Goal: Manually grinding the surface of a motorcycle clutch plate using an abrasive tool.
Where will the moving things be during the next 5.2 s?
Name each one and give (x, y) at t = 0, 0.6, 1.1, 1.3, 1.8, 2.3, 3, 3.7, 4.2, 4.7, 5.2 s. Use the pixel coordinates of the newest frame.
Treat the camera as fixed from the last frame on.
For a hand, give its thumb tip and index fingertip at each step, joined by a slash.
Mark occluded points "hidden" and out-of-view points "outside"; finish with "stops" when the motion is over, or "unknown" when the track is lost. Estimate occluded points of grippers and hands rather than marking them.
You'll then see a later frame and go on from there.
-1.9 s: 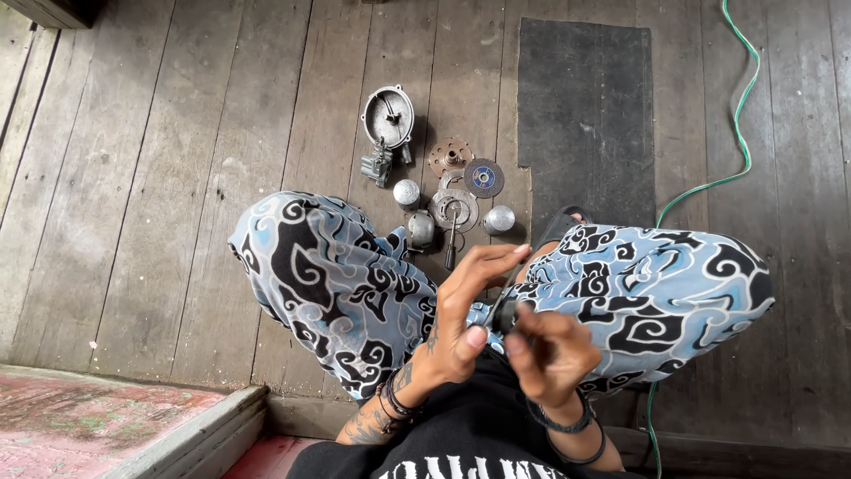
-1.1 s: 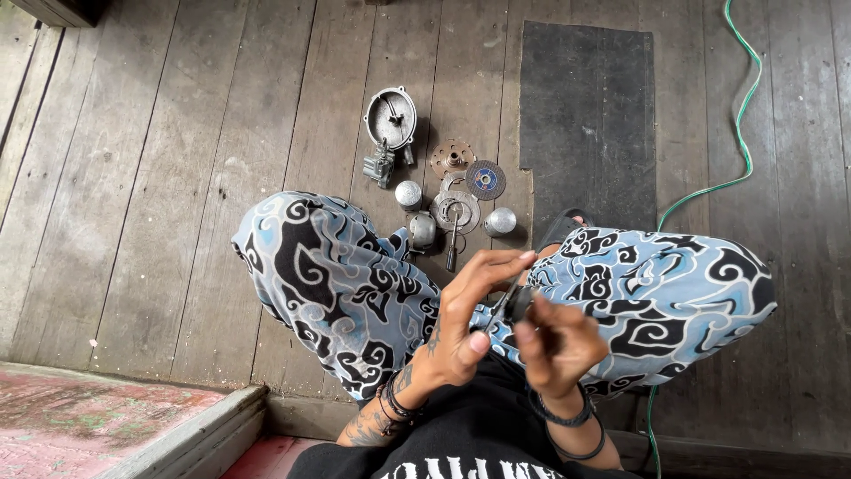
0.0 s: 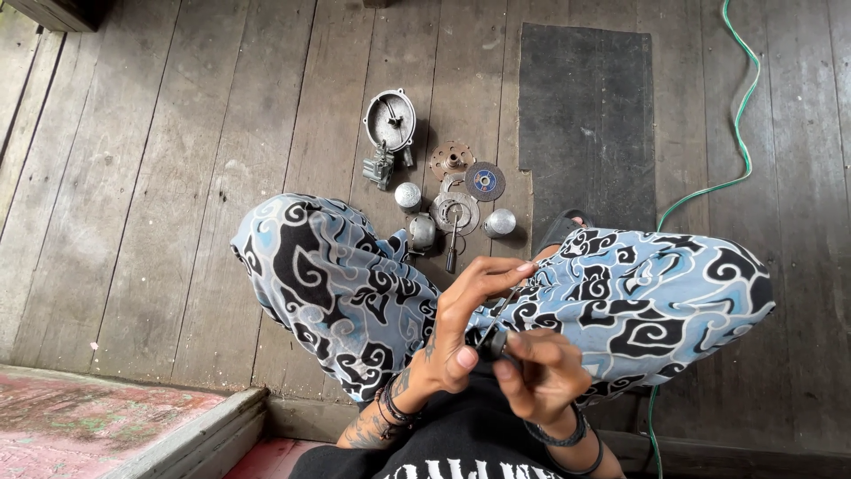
dark gray abrasive stone: (497, 345) (532, 303) (528, 307) (519, 312) (520, 312) (538, 307) (504, 343) (529, 320) (522, 328) (507, 341) (487, 361)
left hand: (474, 352)/(530, 273) (477, 360)/(537, 276) (484, 361)/(537, 276) (483, 357)/(534, 271) (483, 354)/(533, 270) (493, 358)/(539, 277) (482, 359)/(535, 279) (489, 363)/(538, 281) (487, 364)/(538, 279) (478, 362)/(532, 279) (472, 359)/(529, 277)
right hand: (503, 359)/(512, 340) (530, 325)/(545, 301) (529, 330)/(542, 305) (520, 330)/(534, 307) (520, 332)/(534, 306) (536, 331)/(550, 307) (506, 356)/(515, 339) (522, 346)/(535, 326) (520, 350)/(531, 330) (508, 356)/(516, 340) (490, 370)/(493, 357)

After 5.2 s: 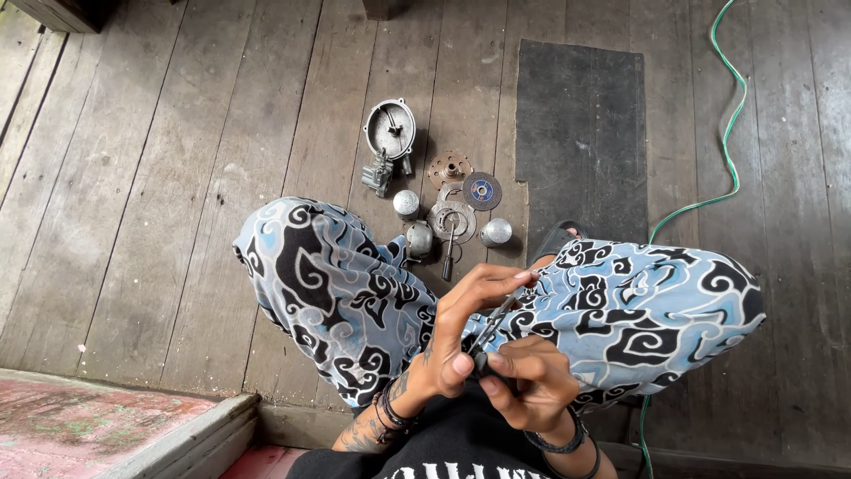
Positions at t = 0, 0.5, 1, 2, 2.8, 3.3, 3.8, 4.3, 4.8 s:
dark metal ring-shaped clutch plate: (495, 319) (493, 321) (500, 320) (489, 296) (449, 274) (461, 278) (476, 289) (475, 294) (467, 287)
dark gray abrasive stone: (485, 365) (490, 351) (522, 316) (482, 333) (461, 335) (473, 334) (487, 334) (487, 353) (478, 345)
left hand: (474, 360)/(529, 281) (473, 361)/(529, 281) (483, 360)/(532, 279) (461, 312)/(522, 253) (436, 283)/(445, 218) (458, 295)/(459, 224) (473, 307)/(482, 237) (477, 322)/(478, 245) (461, 314)/(472, 240)
right hand: (488, 373)/(492, 360) (496, 363)/(503, 349) (518, 341)/(530, 319) (487, 351)/(492, 330) (473, 348)/(466, 332) (483, 346)/(478, 334) (492, 345)/(490, 335) (497, 353)/(494, 347) (489, 354)/(487, 349)

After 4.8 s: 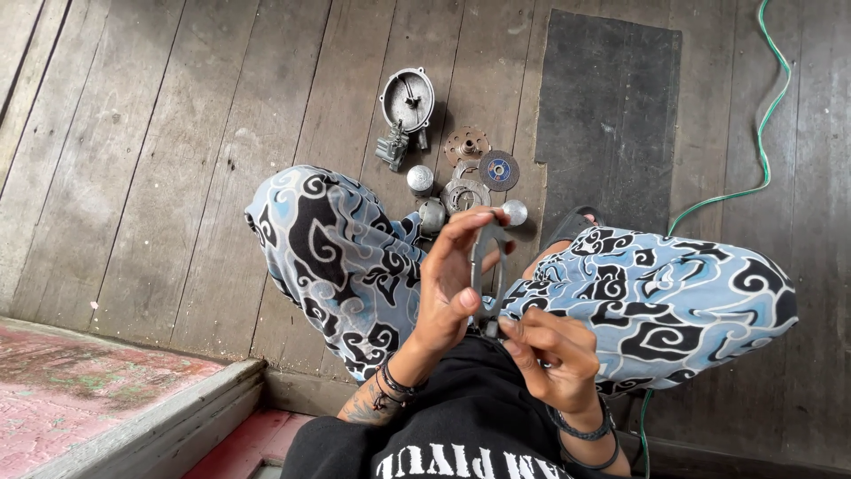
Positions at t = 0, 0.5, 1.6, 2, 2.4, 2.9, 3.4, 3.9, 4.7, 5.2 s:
dark metal ring-shaped clutch plate: (488, 270) (497, 286) (464, 271) (455, 278) (459, 282) stops
dark gray abrasive stone: (493, 329) (503, 313) (527, 292) (498, 296) (508, 296) (486, 306) (483, 314) (513, 299) stops
left hand: (482, 299)/(496, 220) (496, 323)/(516, 234) (418, 279)/(468, 202) (421, 298)/(452, 229) (426, 307)/(458, 240) (424, 296)/(456, 234) (424, 298)/(456, 235) (434, 313)/(475, 244) (422, 314)/(472, 247) (422, 312)/(469, 246)
right hand: (504, 338)/(502, 333) (510, 321)/(510, 310) (520, 290)/(514, 271) (505, 300)/(493, 289) (503, 301)/(493, 292) (498, 311)/(486, 301) (496, 315)/(484, 303) (506, 294)/(502, 276) (511, 291)/(509, 274) (513, 291)/(510, 274)

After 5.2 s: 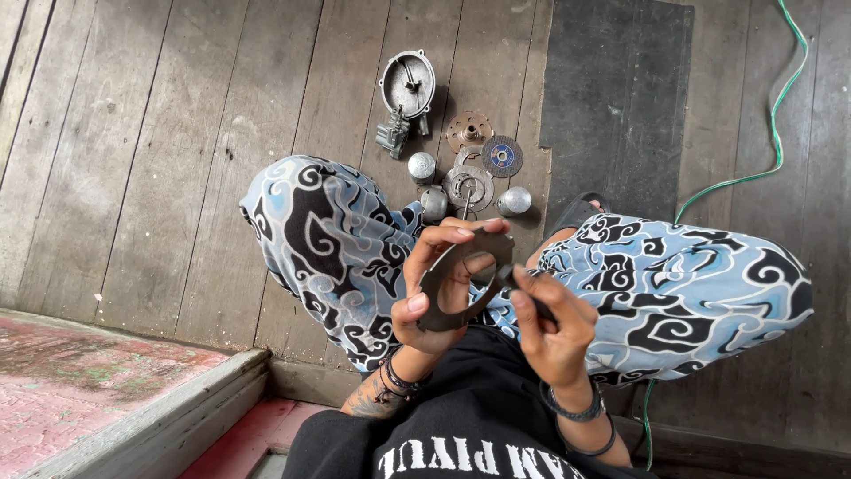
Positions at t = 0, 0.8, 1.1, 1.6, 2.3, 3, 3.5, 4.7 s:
dark metal ring-shaped clutch plate: (464, 281) (479, 293) (477, 293) (485, 293) (495, 283) (504, 288) stops
dark gray abrasive stone: (521, 289) (530, 285) (527, 288) (545, 277) (530, 283) (540, 277) (502, 315) (506, 309)
left hand: (424, 309)/(474, 240) (442, 331)/(494, 262) (444, 334)/(496, 262) (450, 338)/(501, 250) (469, 339)/(525, 237) (479, 333)/(535, 251) (477, 332)/(534, 255) (474, 327)/(534, 254)
right hand: (517, 286)/(514, 269) (523, 284)/(524, 267) (524, 285)/(525, 267) (535, 276)/(537, 258) (522, 283)/(527, 265) (528, 290)/(530, 292) (508, 314)/(515, 325) (506, 311)/(510, 320)

